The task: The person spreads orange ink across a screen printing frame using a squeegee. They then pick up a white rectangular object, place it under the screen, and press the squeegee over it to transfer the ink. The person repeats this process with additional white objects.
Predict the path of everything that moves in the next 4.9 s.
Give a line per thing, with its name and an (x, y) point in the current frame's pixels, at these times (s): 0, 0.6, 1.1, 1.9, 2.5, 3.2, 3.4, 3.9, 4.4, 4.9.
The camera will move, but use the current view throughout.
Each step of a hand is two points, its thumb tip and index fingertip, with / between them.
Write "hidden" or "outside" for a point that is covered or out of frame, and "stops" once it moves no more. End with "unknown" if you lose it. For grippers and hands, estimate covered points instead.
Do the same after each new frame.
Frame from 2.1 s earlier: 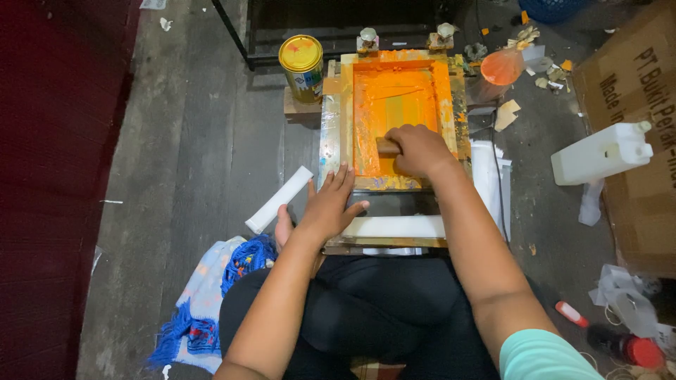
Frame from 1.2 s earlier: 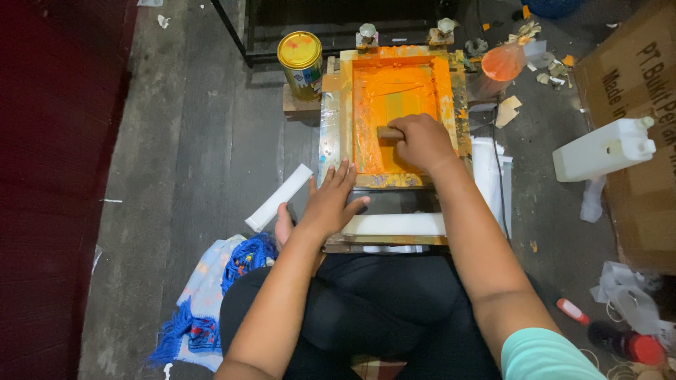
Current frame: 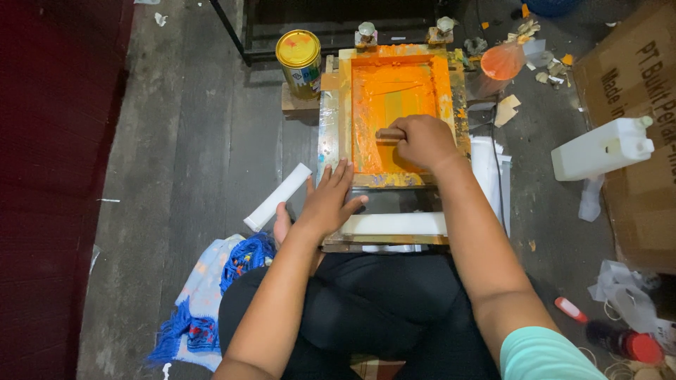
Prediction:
wooden squeegee: (393, 135) (392, 149) (393, 159) (391, 137) (391, 161) (393, 134) (392, 140) (392, 163) (392, 138) (392, 144)
right hand: (403, 141)/(395, 135) (403, 162)/(392, 140) (411, 167)/(389, 155) (401, 149)/(390, 131) (408, 169)/(390, 158) (403, 142)/(399, 141) (401, 150)/(394, 140) (406, 173)/(392, 159) (406, 147)/(395, 135) (405, 156)/(392, 137)

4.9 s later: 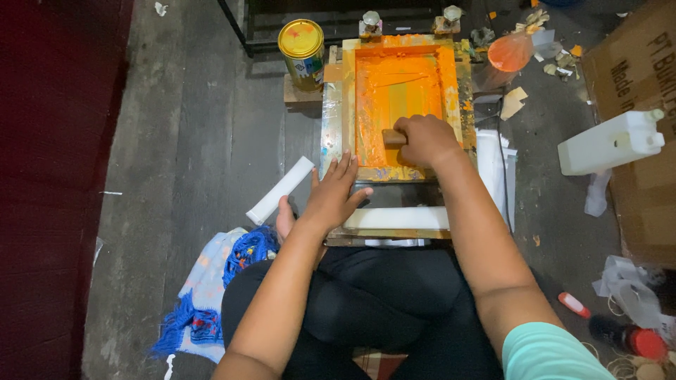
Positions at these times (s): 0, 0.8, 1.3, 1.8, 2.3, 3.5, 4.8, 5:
right hand: (409, 149)/(396, 130) (407, 140)/(406, 145) (407, 135)/(397, 124) (405, 134)/(397, 122) (404, 135)/(396, 122) (409, 142)/(397, 124) (407, 143)/(397, 122) (411, 155)/(395, 132)

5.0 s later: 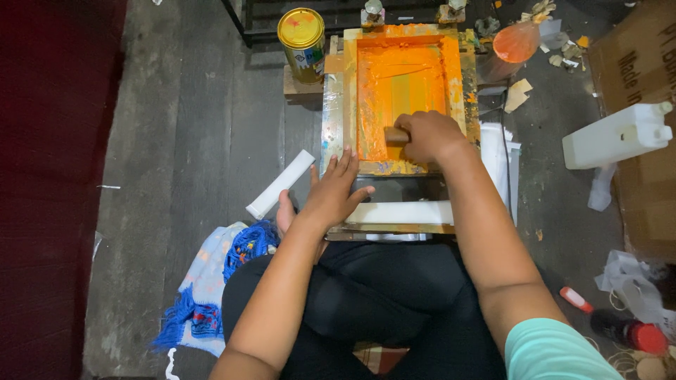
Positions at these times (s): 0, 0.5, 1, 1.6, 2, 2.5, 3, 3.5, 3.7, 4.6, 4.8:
wooden squeegee: (399, 135) (401, 135) (401, 111) (399, 111) (399, 127) (402, 135) (398, 125) (401, 149) (402, 135) (399, 130) (400, 140)
right hand: (414, 148)/(398, 125) (416, 145)/(404, 146) (417, 121)/(405, 107) (410, 124)/(403, 99) (409, 140)/(397, 119) (420, 144)/(408, 144) (408, 138)/(398, 114) (415, 160)/(398, 147) (416, 143)/(411, 153) (411, 144)/(396, 119) (416, 153)/(397, 132)

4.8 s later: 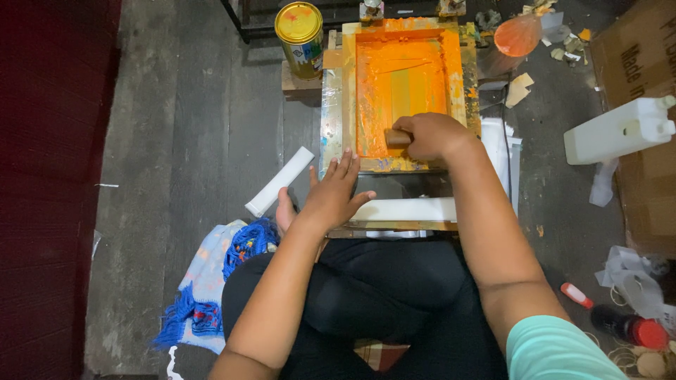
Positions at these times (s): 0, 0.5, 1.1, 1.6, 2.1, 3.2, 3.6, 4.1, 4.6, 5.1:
wooden squeegee: (399, 137) (401, 132) (398, 122) (400, 146) (400, 114) (399, 129) (397, 119) (398, 148) (398, 119) (395, 127)
right hand: (416, 150)/(397, 128) (415, 144)/(396, 134) (408, 134)/(397, 112) (413, 160)/(404, 154) (411, 124)/(399, 107) (414, 139)/(396, 133) (406, 129)/(394, 110) (412, 160)/(397, 150) (411, 124)/(407, 128) (405, 140)/(391, 116)

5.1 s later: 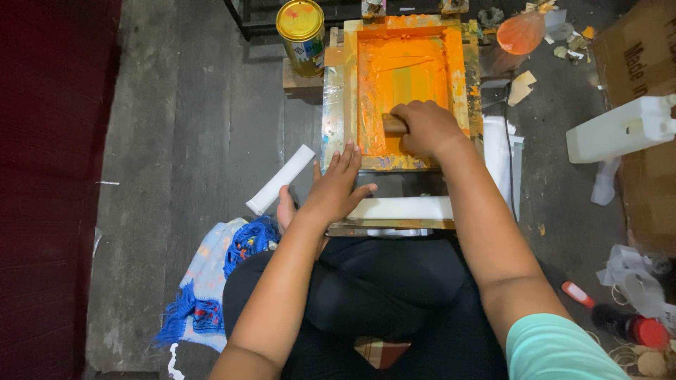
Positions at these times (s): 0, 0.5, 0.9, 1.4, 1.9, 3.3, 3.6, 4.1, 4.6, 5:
wooden squeegee: (397, 125) (399, 141) (398, 115) (398, 134) (399, 134) (402, 121) (402, 110) (400, 125) (403, 135) (402, 114)
right hand: (406, 137)/(393, 114) (416, 151)/(395, 145) (410, 124)/(397, 107) (410, 145)/(396, 127) (412, 145)/(399, 145) (414, 128)/(408, 128) (413, 119)/(403, 106) (411, 138)/(399, 115) (422, 140)/(418, 147) (413, 125)/(406, 111)

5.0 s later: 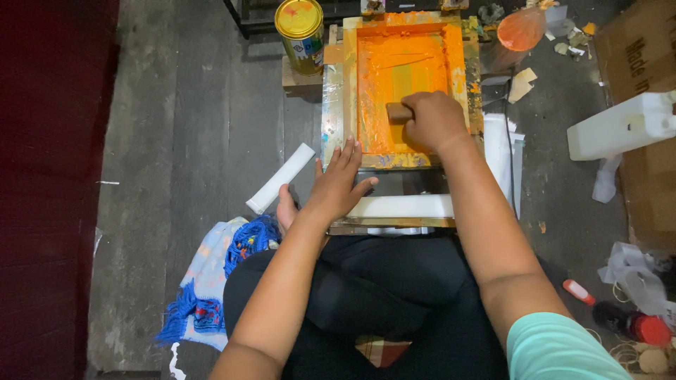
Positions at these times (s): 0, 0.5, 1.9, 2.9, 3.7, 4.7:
wooden squeegee: (401, 112) (401, 127) (402, 135) (447, 137) (439, 145) (479, 113)
wooden screen printing frame with orange ink: (405, 90) (405, 90) (405, 90) (407, 95) (413, 97) (418, 86)
left hand: (376, 179)/(358, 144) (380, 189)/(359, 153) (380, 195)/(361, 160) (362, 168)/(363, 162) (348, 178)/(339, 146) (381, 179)/(368, 162)
right hand: (413, 122)/(405, 108) (413, 141)/(403, 126) (414, 151)/(403, 126) (463, 155)/(449, 123) (432, 172)/(428, 130) (439, 148)/(459, 117)

